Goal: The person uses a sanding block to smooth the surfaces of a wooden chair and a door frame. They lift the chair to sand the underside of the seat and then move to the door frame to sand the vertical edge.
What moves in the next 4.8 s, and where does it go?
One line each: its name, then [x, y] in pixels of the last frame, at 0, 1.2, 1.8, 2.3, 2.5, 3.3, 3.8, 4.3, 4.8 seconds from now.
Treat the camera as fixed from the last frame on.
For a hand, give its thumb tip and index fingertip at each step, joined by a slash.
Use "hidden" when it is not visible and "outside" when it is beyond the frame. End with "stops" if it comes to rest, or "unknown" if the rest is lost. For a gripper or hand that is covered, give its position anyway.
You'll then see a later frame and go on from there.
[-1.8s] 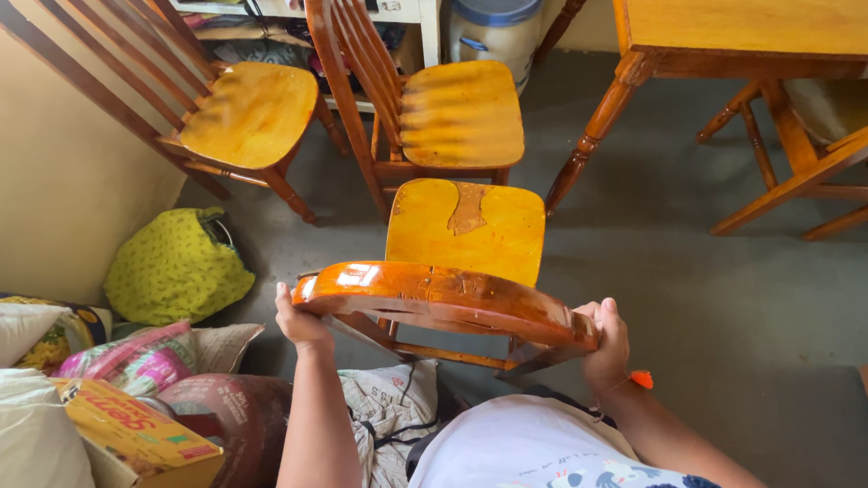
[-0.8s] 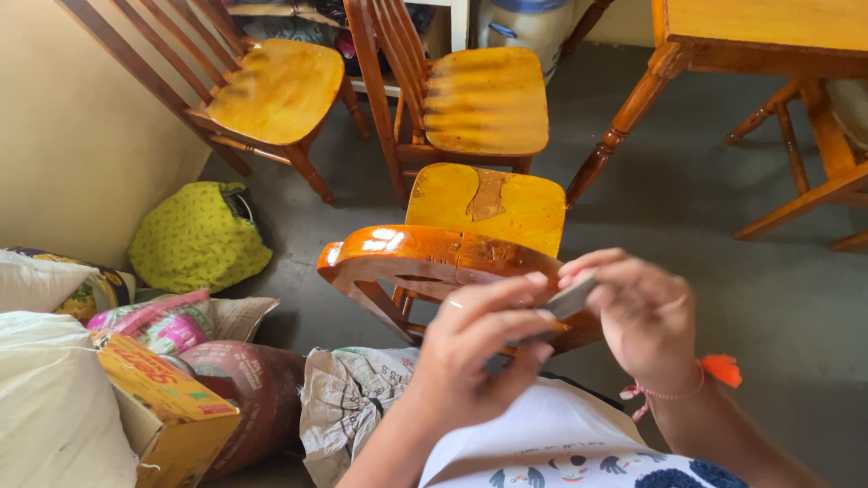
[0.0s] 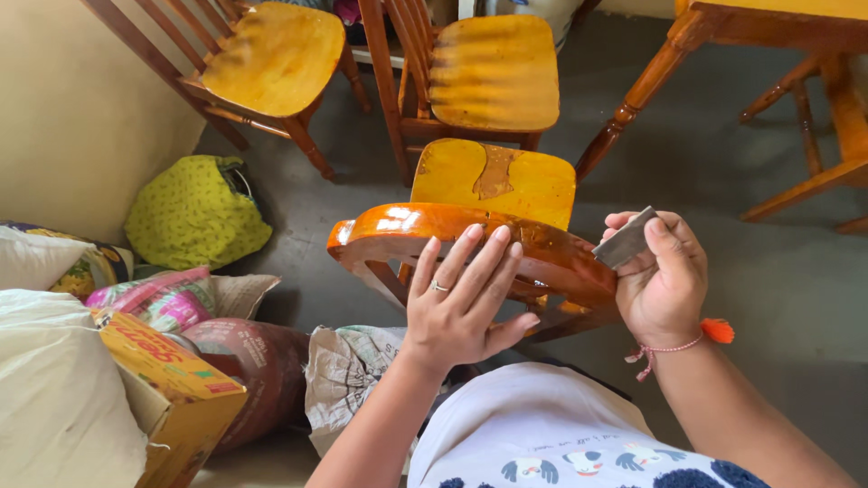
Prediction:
left hand: [529, 303]/[506, 242] [496, 254]/[427, 195] [540, 258]/[475, 197] [517, 255]/[475, 200] [524, 254]/[476, 197] [527, 259]/[481, 200] [530, 259]/[479, 199] [524, 260]/[480, 200] [555, 275]/[477, 201]
right hand: [659, 224]/[643, 219] [661, 229]/[642, 239] [665, 231]/[649, 240] [669, 232]/[652, 238] [666, 229]/[648, 233] stops

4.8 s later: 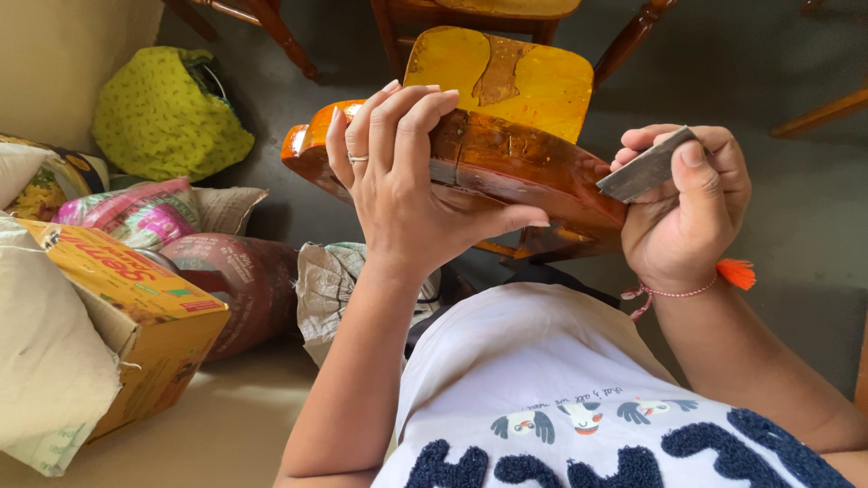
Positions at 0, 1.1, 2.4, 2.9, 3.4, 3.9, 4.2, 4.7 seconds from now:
left hand: [546, 204]/[446, 100] [550, 230]/[495, 143] [486, 183]/[452, 136] [485, 182]/[452, 138] [489, 186]/[446, 139] [487, 181]/[453, 139] [490, 189]/[422, 133] [489, 181]/[416, 126]
right hand: [693, 148]/[670, 153] [693, 150]/[667, 150] [691, 170]/[670, 177] [693, 164]/[671, 176] [694, 165]/[670, 175] [691, 164]/[667, 175] stops

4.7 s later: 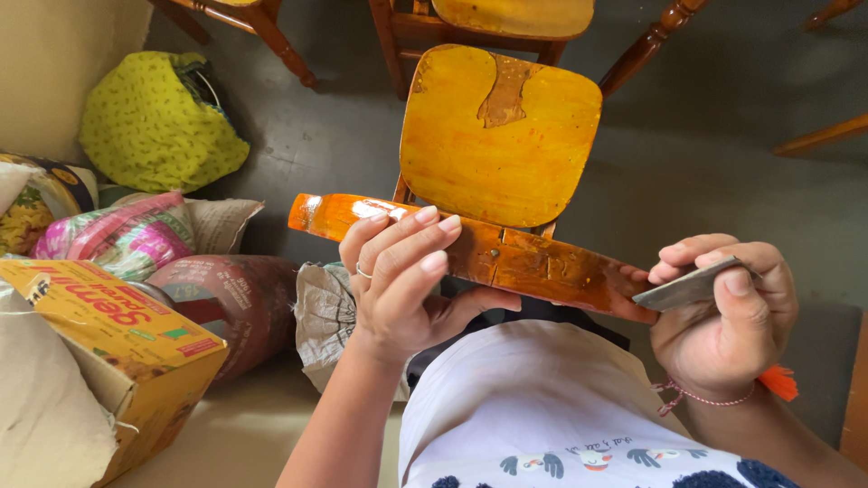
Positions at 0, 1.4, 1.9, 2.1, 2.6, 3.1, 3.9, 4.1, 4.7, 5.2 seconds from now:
small gray sanding block: [686, 285] [680, 279] [675, 274] [674, 261] [786, 248] outside outside outside outside outside
left hand: [524, 299]/[451, 258] [505, 296]/[488, 242] [516, 303]/[492, 237] [527, 309]/[493, 237] [582, 322]/[520, 232] outside outside outside outside outside
right hand: [733, 275]/[708, 284] [732, 269]/[706, 267] [728, 262]/[707, 251] [728, 248]/[704, 238] [843, 236]/[817, 227] outside outside outside outside outside

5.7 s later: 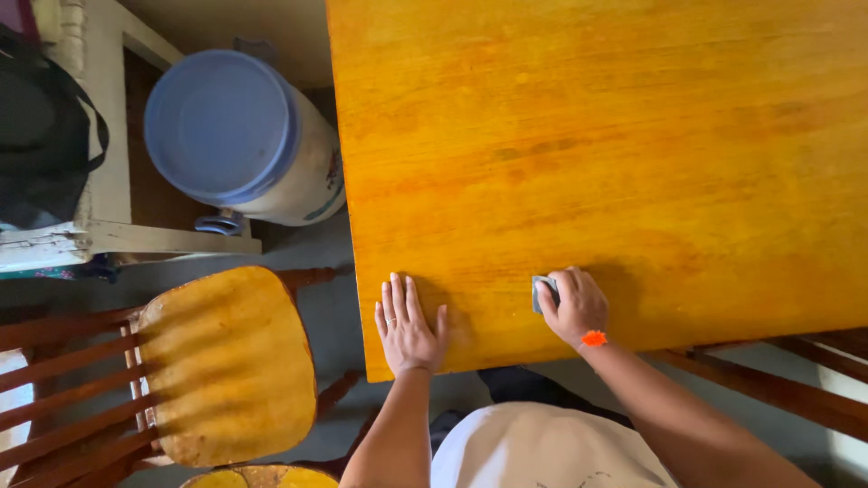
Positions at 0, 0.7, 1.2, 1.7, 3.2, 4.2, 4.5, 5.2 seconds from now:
small gray sanding block: [544, 293] [551, 296] [606, 304] [616, 372] [396, 435] [690, 453] [745, 486] outside
left hand: [441, 306]/[405, 276] [441, 304]/[405, 277] [374, 343]/[337, 331] [351, 352]/[329, 346] [408, 455]/[399, 441] [583, 429]/[577, 433] [623, 437]/[614, 421] [508, 459]/[500, 451]
right hand: [539, 284]/[550, 280] [546, 285]/[556, 284] [618, 294]/[613, 294] [638, 367]/[632, 358] [530, 461]/[542, 441] [703, 465]/[699, 448] outside/[756, 487] outside

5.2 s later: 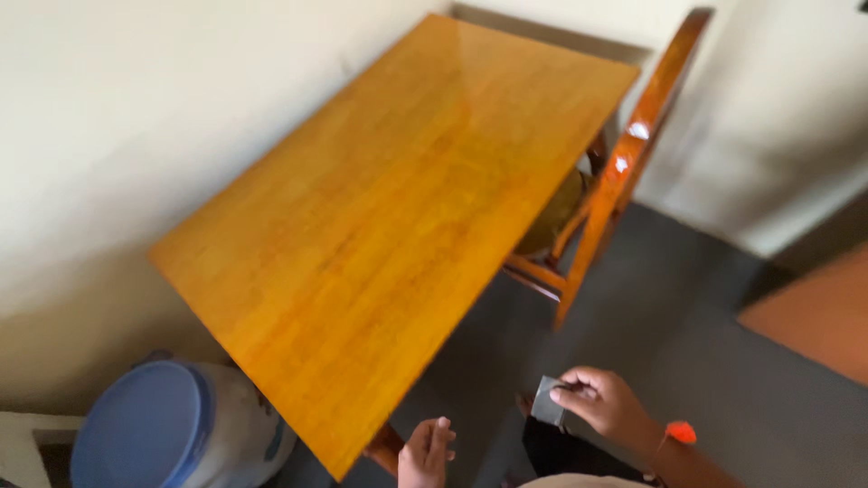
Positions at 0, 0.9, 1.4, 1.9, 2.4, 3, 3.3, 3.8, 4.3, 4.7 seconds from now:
small gray sanding block: [551, 400] [665, 397] [752, 335] [820, 335] outside outside outside outside outside outside
left hand: [442, 414]/[445, 422] [534, 409]/[532, 410] [650, 352]/[637, 350] [681, 310]/[663, 305] [759, 224]/[743, 228] [856, 203]/[834, 208] outside outside outside outside
right hand: [555, 393]/[554, 392] [678, 395]/[671, 391] [767, 331]/[755, 330] [838, 328]/[827, 331] outside outside outside outside outside outside

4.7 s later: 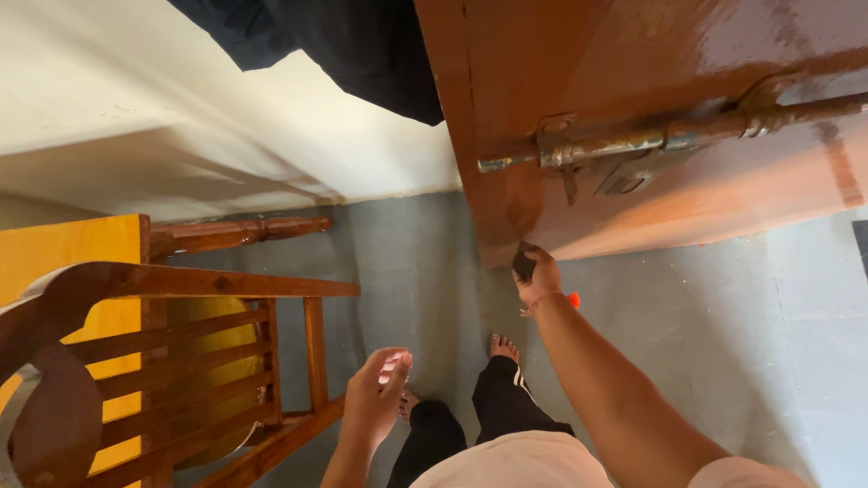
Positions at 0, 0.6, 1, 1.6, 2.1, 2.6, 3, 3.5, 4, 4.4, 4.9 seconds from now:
small gray sanding block: [523, 263] [520, 261] [522, 263] [516, 259] [528, 274] [636, 420] outside outside outside outside outside
left hand: [407, 358]/[406, 355] [421, 357]/[418, 352] [418, 362]/[415, 357] [414, 366]/[411, 362] [418, 365]/[416, 360] [417, 381]/[415, 372] [467, 433]/[469, 420] [582, 479]/[575, 464] outside outside outside
right hand: [528, 249]/[529, 246] [523, 248]/[525, 245] [524, 248]/[528, 247] [520, 244]/[521, 243] [529, 261]/[530, 257] [644, 408]/[645, 408] outside outside outside outside outside

